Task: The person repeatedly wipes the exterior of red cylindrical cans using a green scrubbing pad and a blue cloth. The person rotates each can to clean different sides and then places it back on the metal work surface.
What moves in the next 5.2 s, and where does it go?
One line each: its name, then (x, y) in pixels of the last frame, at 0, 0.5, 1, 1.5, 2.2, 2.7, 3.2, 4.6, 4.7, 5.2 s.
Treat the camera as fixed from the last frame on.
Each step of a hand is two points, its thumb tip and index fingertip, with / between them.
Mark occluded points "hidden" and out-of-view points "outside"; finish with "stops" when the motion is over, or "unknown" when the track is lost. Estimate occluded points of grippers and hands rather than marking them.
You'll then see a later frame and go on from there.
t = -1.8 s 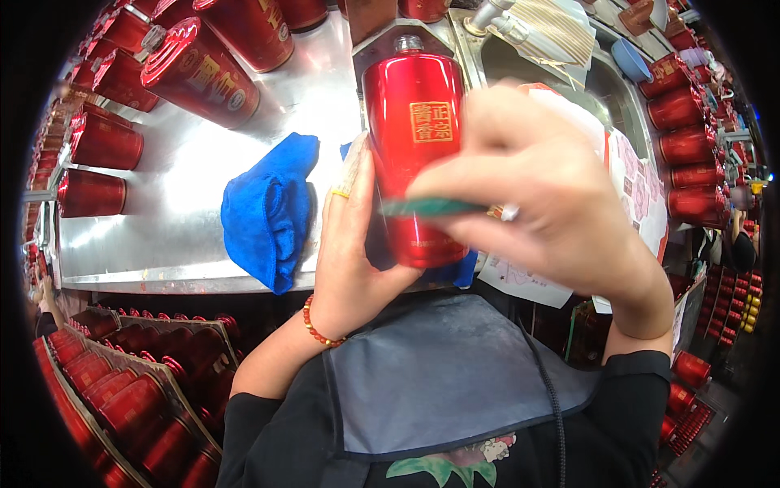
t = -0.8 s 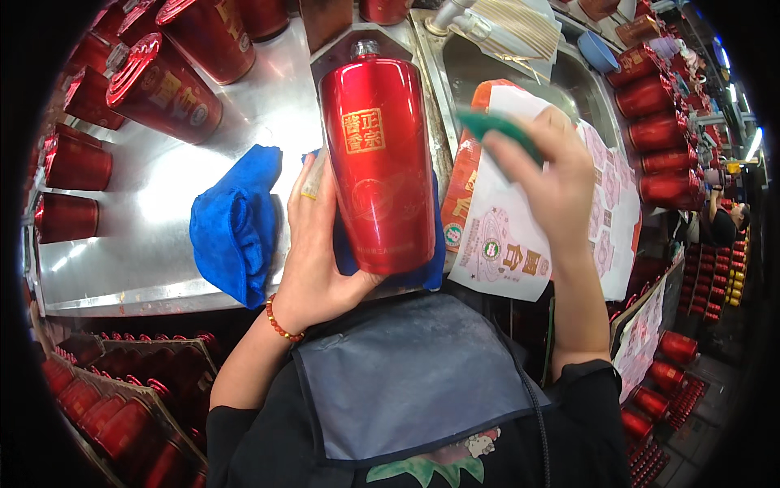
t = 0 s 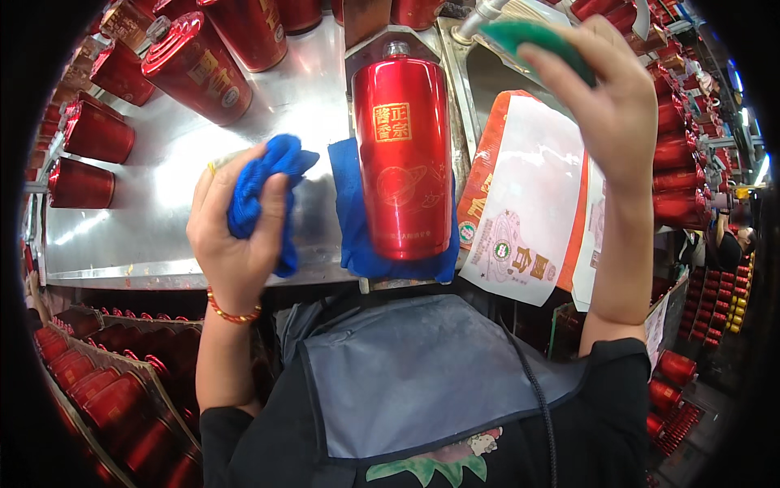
red bottle with gold lettering: (403, 155) (403, 155) (403, 155) (395, 156) (401, 154) (425, 123) (425, 123) (409, 167) stops
crumpled blue cloth: (266, 195) (422, 266) (241, 194) stops
flat green scraper pad: (536, 44) (613, 182) (598, 144) (562, 103) (605, 112) (653, 247) (617, 284) (499, 300) stops
thin gold decal strip: hidden hidden hidden (529, 73) (560, 78) (548, 120) (492, 253) (425, 252) stops
left hand: (304, 192)/(285, 151) (415, 318)/(426, 300) (392, 269)/(369, 190) (389, 247)/(357, 169) (396, 250)/(358, 163) (543, 306)/(567, 110) (388, 279)/(394, 271) (413, 266)/(377, 171) (409, 249)/(374, 157) (406, 252)/(354, 160)
right hand: (528, 65)/(529, 40) (617, 173)/(620, 152) (590, 110)/(582, 128) (542, 92)/(559, 84) (590, 95)/(597, 92) (611, 186)/(591, 171) (586, 244)/(572, 235) (458, 251)/(462, 248) stops

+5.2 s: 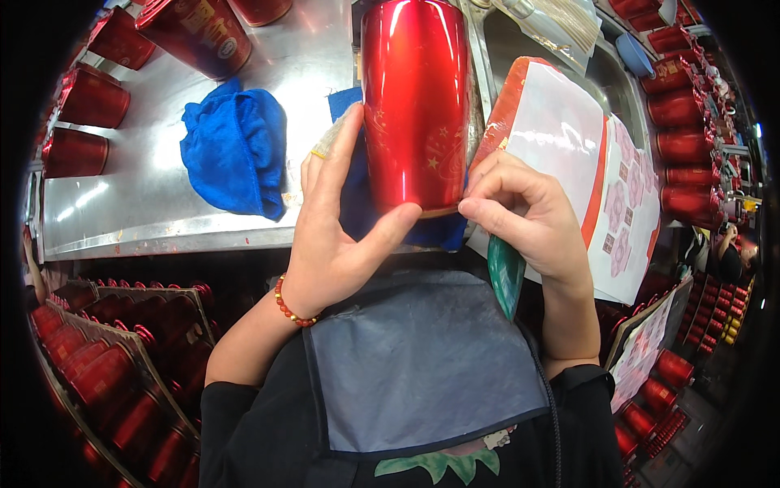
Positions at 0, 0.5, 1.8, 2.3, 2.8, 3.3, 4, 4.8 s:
thin gold decal strip: (434, 212) (434, 210) (431, 212) (410, 210) (428, 214) (418, 212) (412, 212) (428, 212)
left hand: (409, 213)/(356, 109) (405, 203)/(353, 107) (399, 208)/(358, 128) (428, 266)/(436, 242) (377, 247)/(375, 218) (426, 212)/(396, 115) (403, 217)/(357, 123) (388, 248)/(413, 236)

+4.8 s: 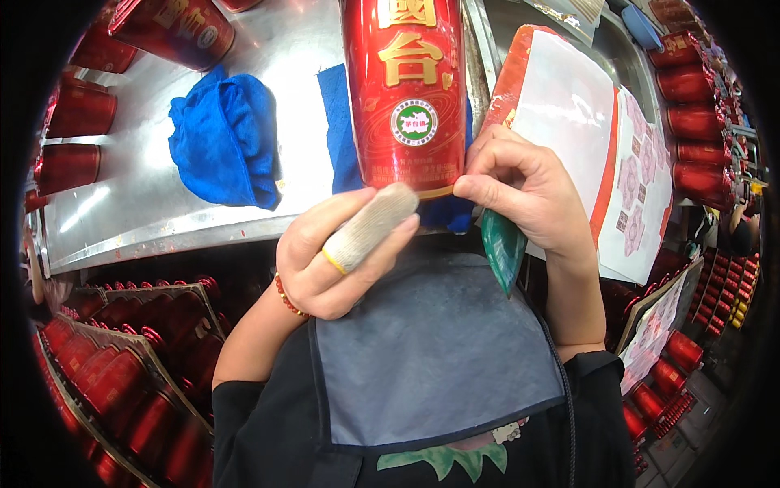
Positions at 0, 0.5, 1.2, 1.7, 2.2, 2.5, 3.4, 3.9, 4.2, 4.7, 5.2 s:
flat green scraper pad: (503, 249) (501, 249) (510, 250) (503, 244) (520, 255) (512, 251) (502, 251) (508, 252) (513, 244) (498, 250) (497, 252)
thin gold decal strip: (431, 193) (431, 192) (416, 194) (424, 195) (427, 193) (413, 195) (412, 195) (412, 195) (414, 196) (427, 194) (429, 195)
left hand: (391, 233)/(417, 221) (407, 195)/(425, 147) (382, 186)/(356, 111) (371, 225)/(394, 202) (423, 183)/(411, 93) (405, 182)/(372, 86) (426, 212)/(453, 191) (419, 193)/(370, 83) (390, 191)/(354, 100) (410, 193)/(354, 98) (413, 193)/(349, 99)
right hand: (454, 187)/(470, 194) (453, 189)/(469, 195) (464, 188)/(476, 191) (457, 185)/(469, 192) (475, 192)/(488, 196) (472, 187)/(483, 191) (460, 187)/(473, 193) (464, 187)/(476, 191) (471, 181)/(477, 175) (452, 189)/(451, 128) (451, 190)/(449, 127)

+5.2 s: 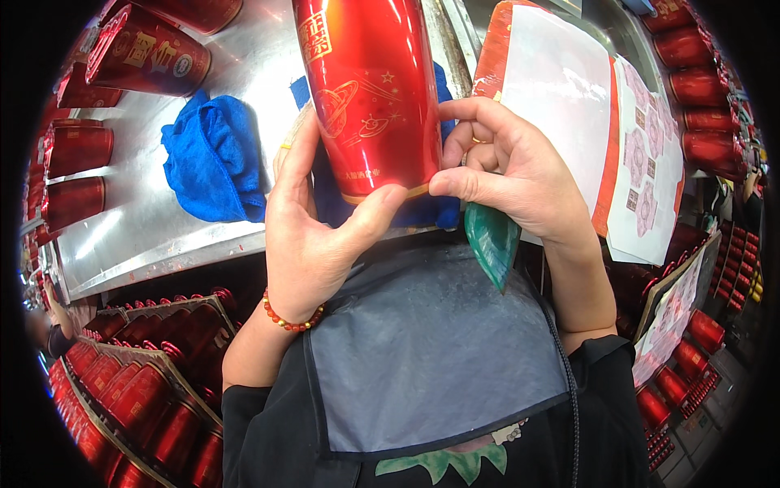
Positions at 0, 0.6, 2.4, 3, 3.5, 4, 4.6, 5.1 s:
flat green scraper pad: (492, 244) (493, 240) (489, 143) (488, 142) (488, 141) (491, 141) (493, 140) (483, 63)
thin gold decal strip: (414, 192) (393, 197) (406, 190) (408, 190) (408, 190) (398, 194) (395, 195) (413, 188)
left hand: (395, 192)/(325, 104) (365, 235)/(340, 187) (370, 188)/(315, 97) (382, 196)/(317, 98) (382, 197)/(316, 99) (371, 232)/(333, 171) (408, 223)/(429, 218) (360, 227)/(383, 218)
right hand: (436, 185)/(431, 118) (433, 185)/(431, 120) (403, 79)/(388, 49) (405, 79)/(389, 43) (403, 79)/(390, 45) (405, 77)/(395, 42) (401, 80)/(394, 41) (392, 26)/(382, 26)

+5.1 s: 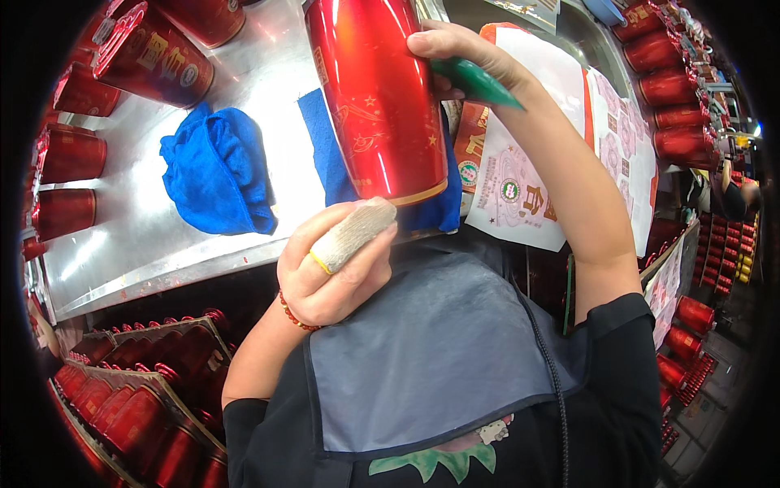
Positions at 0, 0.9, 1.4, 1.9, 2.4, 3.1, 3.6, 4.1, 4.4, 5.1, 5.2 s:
red bottle with gold lettering: (378, 95) (375, 91) (368, 88) (366, 93) (370, 91) (371, 91) (362, 83) (373, 92) (371, 87) (380, 99) (380, 99)
flat green scraper pad: (475, 83) (477, 101) (466, 102) (449, 126) (445, 111) (471, 66) (481, 94) (476, 107) (477, 107) (484, 104) (484, 104)
thin gold decal strip: (417, 196) (418, 196) (431, 186) (419, 191) (424, 189) (420, 187) (401, 191) (409, 196) (433, 189) (420, 194) (420, 194)
left hand: (365, 237)/(391, 225) (374, 241)/(392, 225) (386, 243)/(409, 222) (374, 241)/(400, 223) (386, 240)/(405, 221) (385, 241)/(401, 219) (395, 190)/(413, 131) (365, 230)/(381, 221) (388, 232)/(415, 227) (396, 198)/(323, 118) (396, 198)/(324, 118)
right hand: (400, 49)/(382, 49) (371, 67)/(379, 30) (370, 67)/(381, 28) (347, 103)/(387, 43) (368, 57)/(370, 39) (371, 46)/(361, 35) (410, 38)/(397, 35) (397, 70)/(377, 57) (385, 66)/(371, 43) (404, 64)/(382, 54) (401, 65)/(381, 52)

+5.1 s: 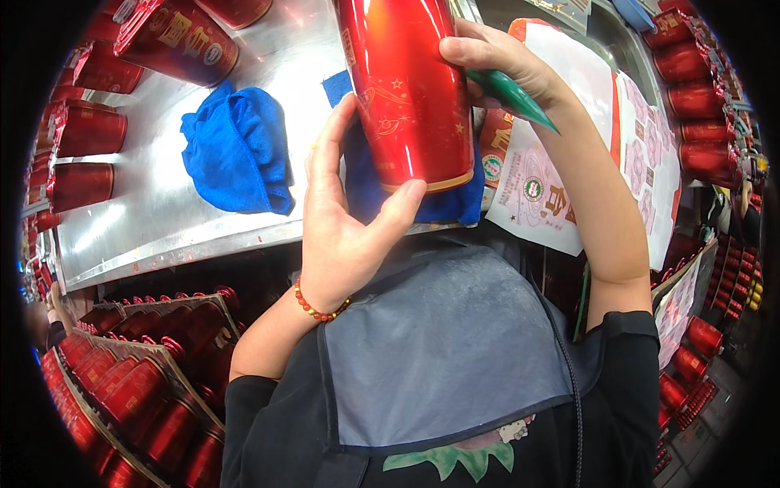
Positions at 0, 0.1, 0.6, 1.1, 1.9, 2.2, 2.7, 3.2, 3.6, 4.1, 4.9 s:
red bottle with gold lettering: (406, 85) (406, 85) (403, 87) (400, 89) (399, 76) (389, 74) (399, 81) stops
flat green scraper pad: (512, 98) (512, 98) (509, 97) (508, 95) (498, 70) (464, 96) (510, 89) (503, 82) (483, 102) (498, 107) (504, 125)
thin gold decal strip: (441, 184) (441, 184) (441, 184) (426, 189) (440, 183) (432, 185) (419, 189) (423, 188) (427, 187) (437, 184) (419, 189)
left hand: (416, 186)/(347, 101) (416, 186)/(347, 101) (424, 186)/(352, 96) (368, 229)/(371, 191) (387, 224)/(411, 211) (440, 223)/(464, 199) (394, 192)/(363, 147) (406, 219)/(439, 212) (393, 199)/(389, 176) (386, 218)/(412, 208) (412, 201)/(361, 136)
right hand: (431, 51)/(409, 41) (428, 51)/(409, 39) (426, 53)/(407, 38) (426, 52)/(408, 43) (409, 34)/(401, 40) (355, 50)/(401, 41) (436, 27)/(414, 39) (408, 37)/(401, 35) (390, 40)/(402, 27) (407, 60)/(396, 27) (419, 67)/(414, 31)

